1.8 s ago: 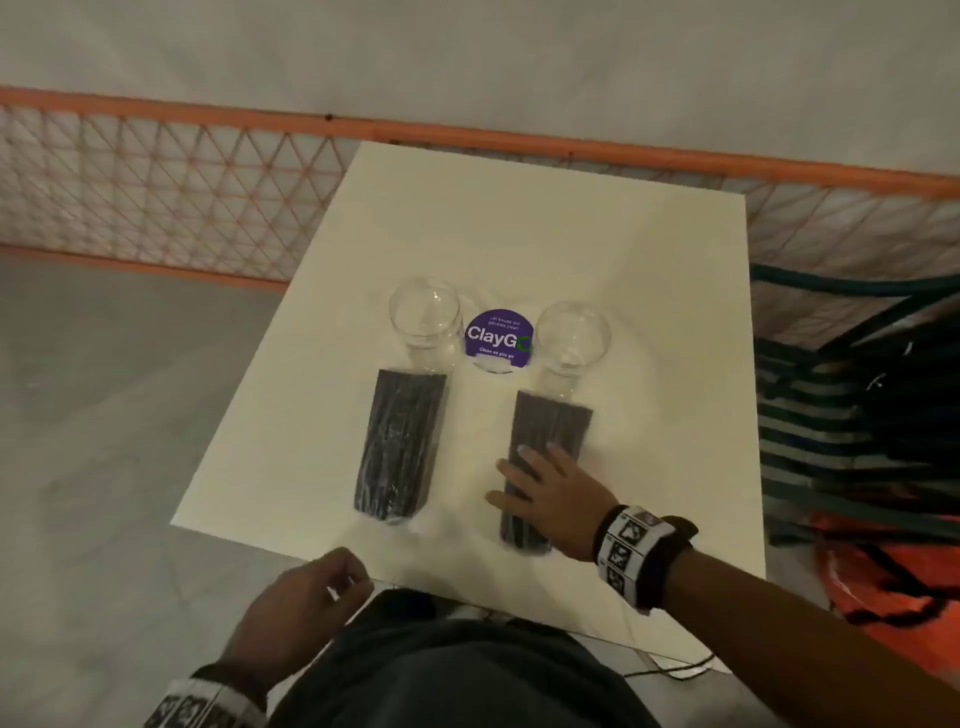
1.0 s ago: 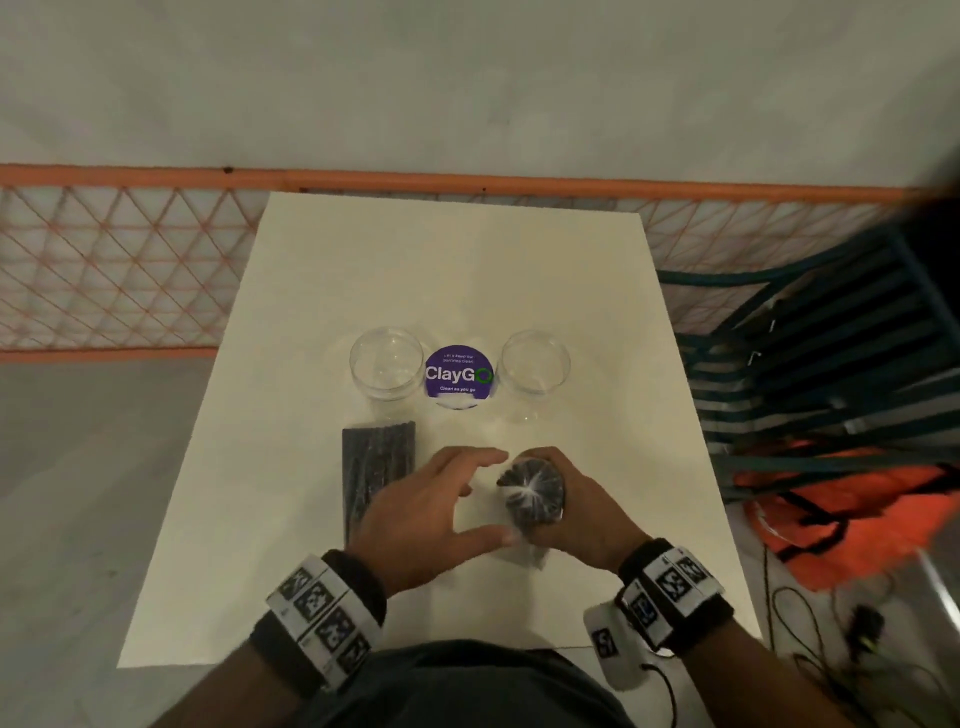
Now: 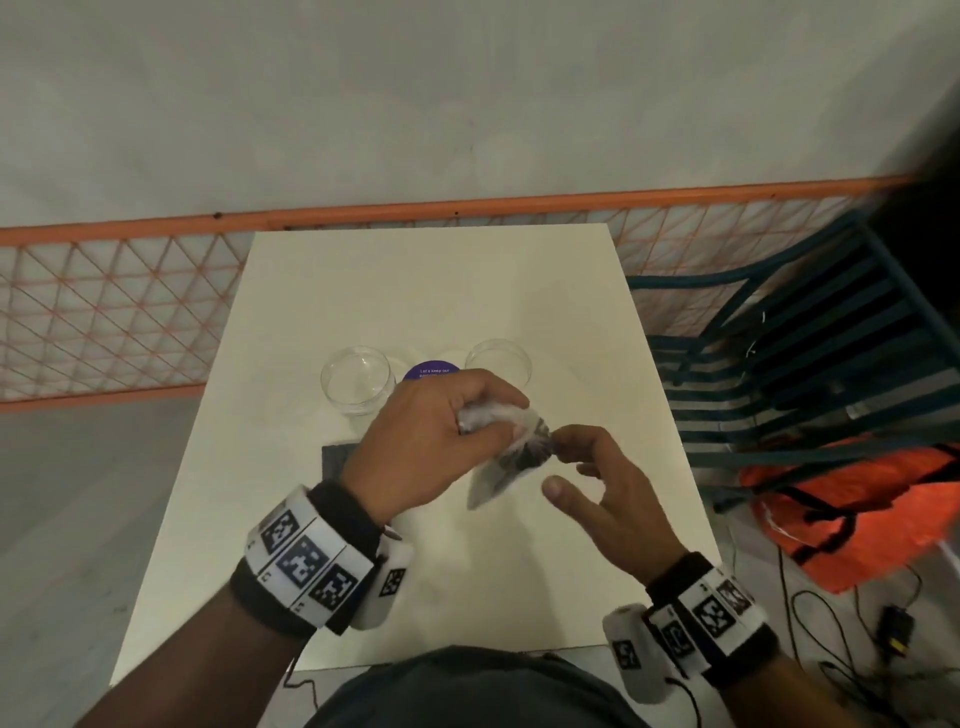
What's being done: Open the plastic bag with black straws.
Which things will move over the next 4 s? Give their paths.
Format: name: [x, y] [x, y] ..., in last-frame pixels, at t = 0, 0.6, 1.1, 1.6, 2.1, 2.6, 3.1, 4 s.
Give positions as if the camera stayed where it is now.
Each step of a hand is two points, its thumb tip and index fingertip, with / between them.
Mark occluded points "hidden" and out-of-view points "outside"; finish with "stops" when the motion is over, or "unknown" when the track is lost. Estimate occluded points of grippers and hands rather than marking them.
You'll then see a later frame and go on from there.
bundle of black straws: [519, 455] [517, 476] [515, 474] [511, 474] [512, 485] [510, 480] [512, 484] [519, 464]
clear plastic bag: [507, 447] [505, 462] [512, 454] [520, 443] [501, 466] [505, 457] [517, 466] [518, 470]
left hand: [515, 426]/[522, 405] [523, 438]/[523, 422] [537, 423]/[540, 418] [515, 495]/[491, 429] [490, 499]/[494, 489] [493, 533]/[492, 463] [551, 513]/[498, 427] [543, 513]/[525, 466]
right hand: [546, 482]/[556, 440] [558, 466]/[561, 440] [481, 506]/[494, 444] [485, 500]/[493, 463] [489, 506]/[503, 454] [488, 504]/[507, 469] [487, 511]/[484, 501] [482, 504]/[507, 435]

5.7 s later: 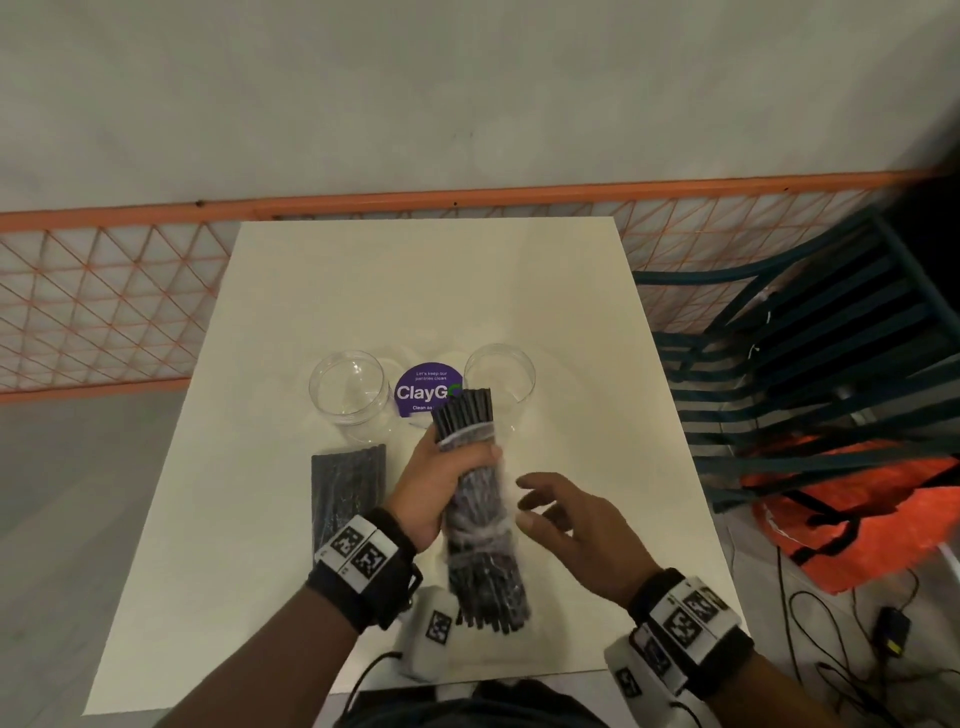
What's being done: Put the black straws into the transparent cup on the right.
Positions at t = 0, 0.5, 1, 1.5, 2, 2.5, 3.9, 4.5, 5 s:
bundle of black straws: [478, 510] [491, 532] [534, 395] [547, 280] [516, 339] [516, 366] [515, 364] [515, 364] [520, 352]
clear plastic bag: [482, 528] [499, 564] [546, 383] [563, 246] [526, 305] [540, 307] [590, 491] [532, 503] [532, 503]
right hand: [519, 523]/[517, 480] [468, 555]/[446, 509] [482, 432]/[498, 391] [509, 288]/[522, 263] [478, 341]/[500, 327] [516, 340]/[544, 301] [609, 461]/[616, 473] [572, 386]/[587, 353] [502, 342]/[519, 331]

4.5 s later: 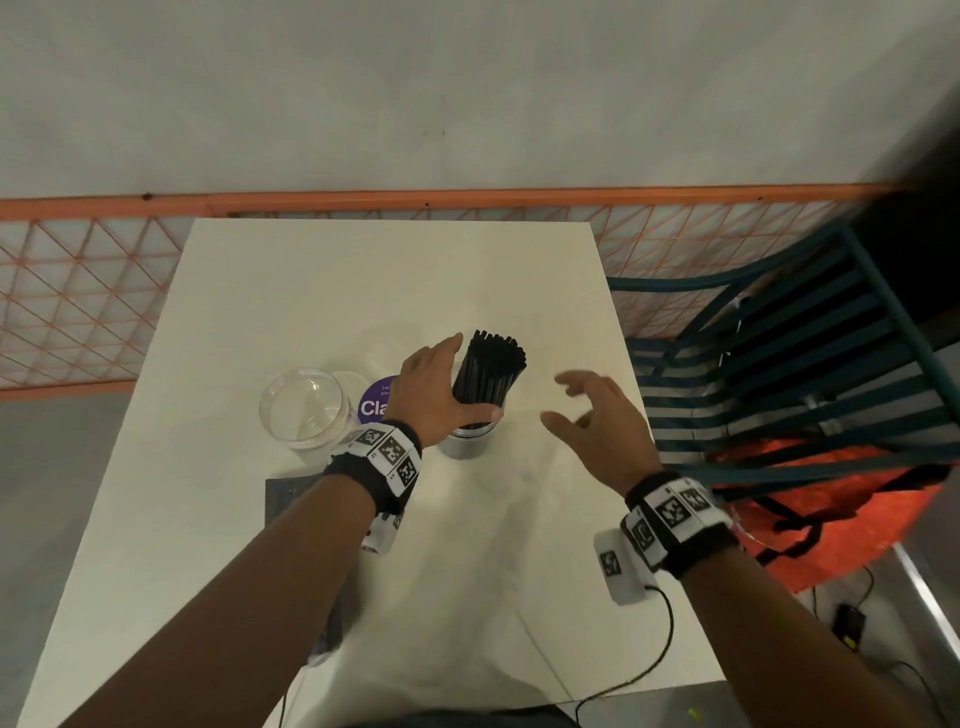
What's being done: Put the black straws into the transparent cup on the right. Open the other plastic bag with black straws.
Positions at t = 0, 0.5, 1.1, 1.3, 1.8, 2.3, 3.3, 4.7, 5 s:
bundle of black straws: [293, 503] [293, 503] [293, 503] [293, 503] [293, 503] [293, 503] [293, 503] [250, 563] [209, 589]
clear plastic bag: [293, 503] [293, 503] [293, 503] [293, 503] [293, 503] [293, 503] [293, 503] [250, 563] [206, 608]
left hand: [500, 409]/[457, 338] [517, 400]/[494, 356] [506, 397]/[493, 356] [501, 393]/[491, 355] [493, 384]/[483, 362] [492, 391]/[481, 353] [506, 401]/[482, 344] [273, 619]/[249, 548] [216, 572]/[233, 548]
right hand: [542, 412]/[558, 376] [469, 364]/[488, 351] [462, 364]/[480, 329] [456, 359]/[494, 300] [455, 350]/[480, 307] [471, 382]/[492, 337] [484, 400]/[526, 325] [314, 632]/[273, 572] [285, 606]/[270, 549]

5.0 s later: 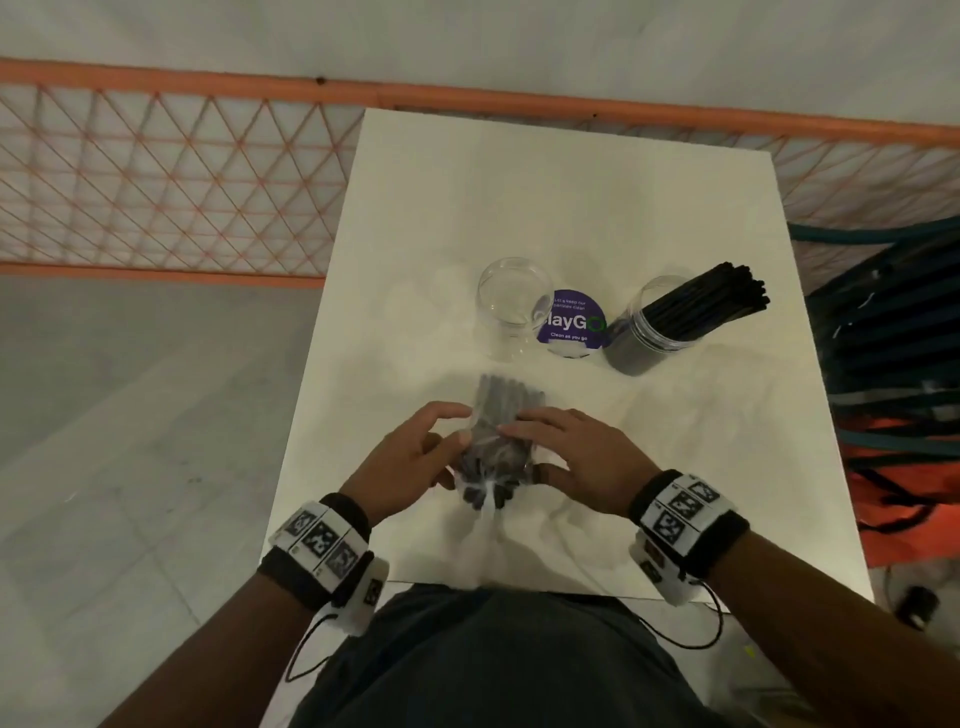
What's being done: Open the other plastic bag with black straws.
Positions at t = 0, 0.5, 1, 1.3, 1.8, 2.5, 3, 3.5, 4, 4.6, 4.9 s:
bundle of black straws: [497, 440] [545, 421] [590, 388] [578, 373] [575, 384] [531, 389] [535, 386] [521, 403] [519, 403] [521, 394] [529, 404]
clear plastic bag: [495, 455] [523, 435] [582, 372] [578, 351] [574, 364] [528, 368] [529, 395] [515, 404] [522, 402] [525, 406] [533, 408]
left hand: [467, 433]/[473, 416] [539, 463]/[547, 391] [603, 349]/[573, 324] [617, 321]/[595, 282] [604, 322]/[575, 284] [560, 389]/[493, 256] [524, 410]/[506, 375] [549, 453]/[519, 395] [535, 414]/[514, 392] [542, 443]/[490, 345] [573, 426]/[531, 354]
right hand: [521, 472]/[502, 423] [541, 432]/[533, 399] [583, 421]/[598, 324] [623, 384]/[621, 319] [566, 397]/[575, 308] [508, 411]/[519, 347] [517, 419]/[522, 367] [522, 435]/[516, 395] [513, 445]/[524, 374] [517, 424]/[521, 375] [525, 430]/[524, 376]

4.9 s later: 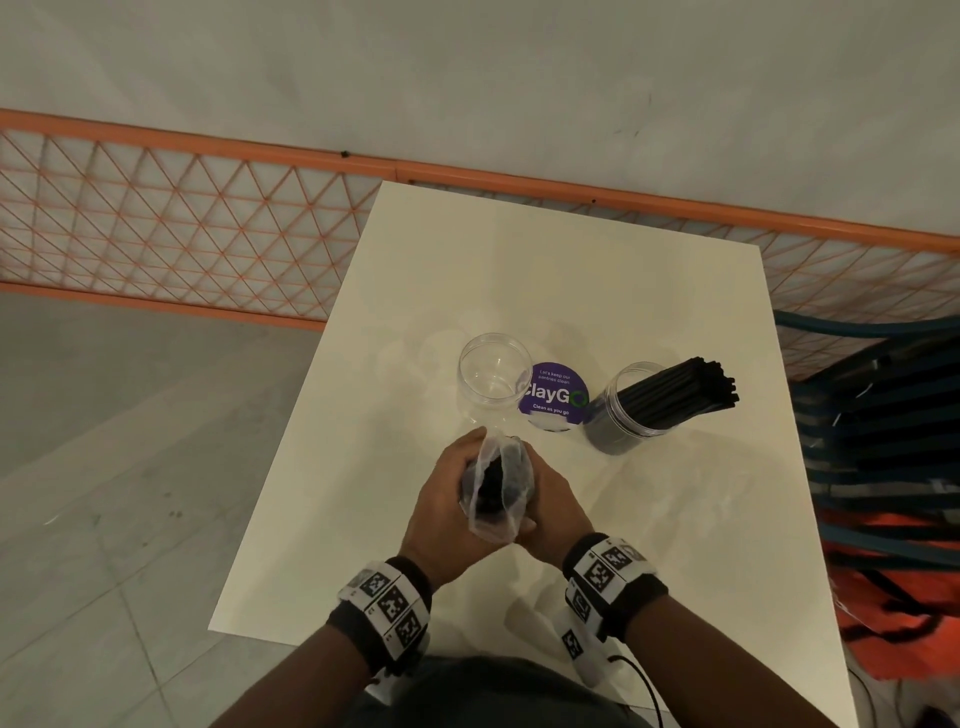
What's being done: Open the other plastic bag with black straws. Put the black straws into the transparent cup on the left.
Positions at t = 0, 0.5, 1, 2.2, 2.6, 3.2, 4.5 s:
bundle of black straws: [494, 483] [488, 476] [485, 484] [460, 462] [486, 468] [532, 319] [514, 346]
clear plastic bag: [497, 488] [493, 477] [488, 492] [463, 473] [488, 495] [542, 305] [533, 302]
left hand: [535, 510]/[499, 434] [523, 520]/[496, 448] [506, 534]/[486, 463] [468, 416]/[474, 406] [483, 376]/[516, 397] [472, 325]/[500, 304] [492, 376]/[486, 323]
right hand: [490, 507]/[495, 451] [475, 521]/[485, 466] [473, 519]/[487, 455] [509, 470]/[493, 416] [473, 472]/[447, 440] [489, 374]/[511, 330] [503, 358]/[552, 314]

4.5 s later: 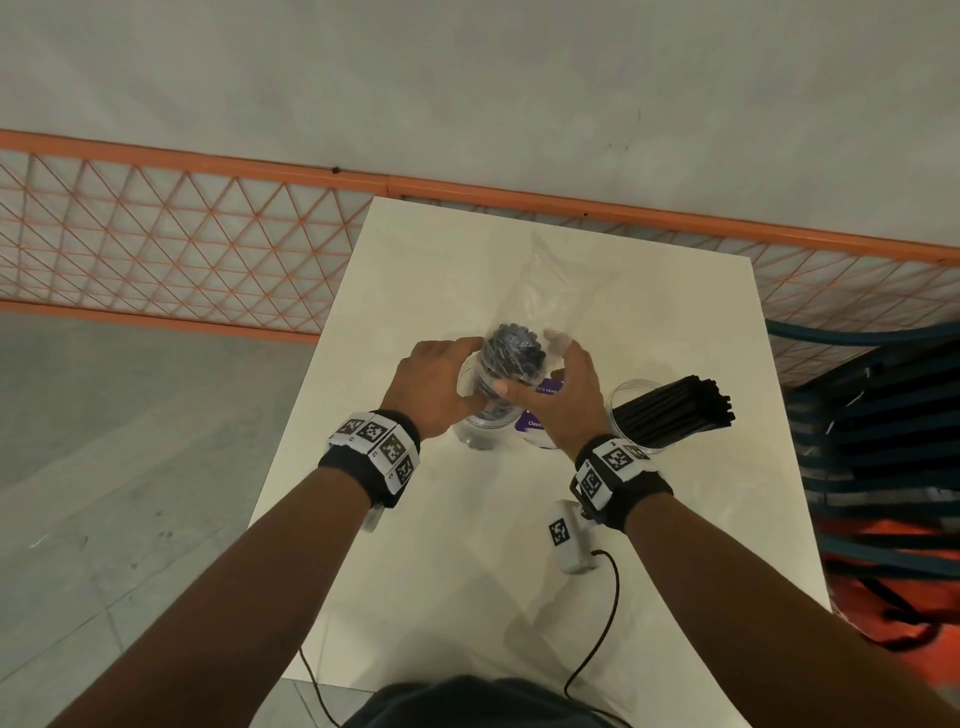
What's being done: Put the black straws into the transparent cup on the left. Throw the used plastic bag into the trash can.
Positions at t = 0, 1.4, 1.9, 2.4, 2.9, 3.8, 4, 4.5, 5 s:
clear plastic bag: [607, 578] [607, 578] [607, 578] [607, 578] [607, 578] [581, 579] [633, 600] [732, 644] outside
clear plastic bag: [526, 323] [796, 397] [679, 550] [689, 531] [665, 537] [571, 580] [649, 605] [785, 675] outside
left hand: [485, 397]/[479, 343] [551, 402]/[511, 326] [551, 401]/[512, 328] [556, 409]/[502, 312] [497, 419]/[485, 411] [563, 591]/[549, 574] [633, 622]/[635, 577] [807, 617]/[793, 618] outside
right hand: [496, 380]/[546, 333] [897, 365]/[867, 393] [692, 535]/[692, 549] [674, 536]/[710, 534] [661, 553]/[675, 560] [698, 573]/[805, 521] [624, 688]/[646, 551] [762, 717]/[773, 669] outside

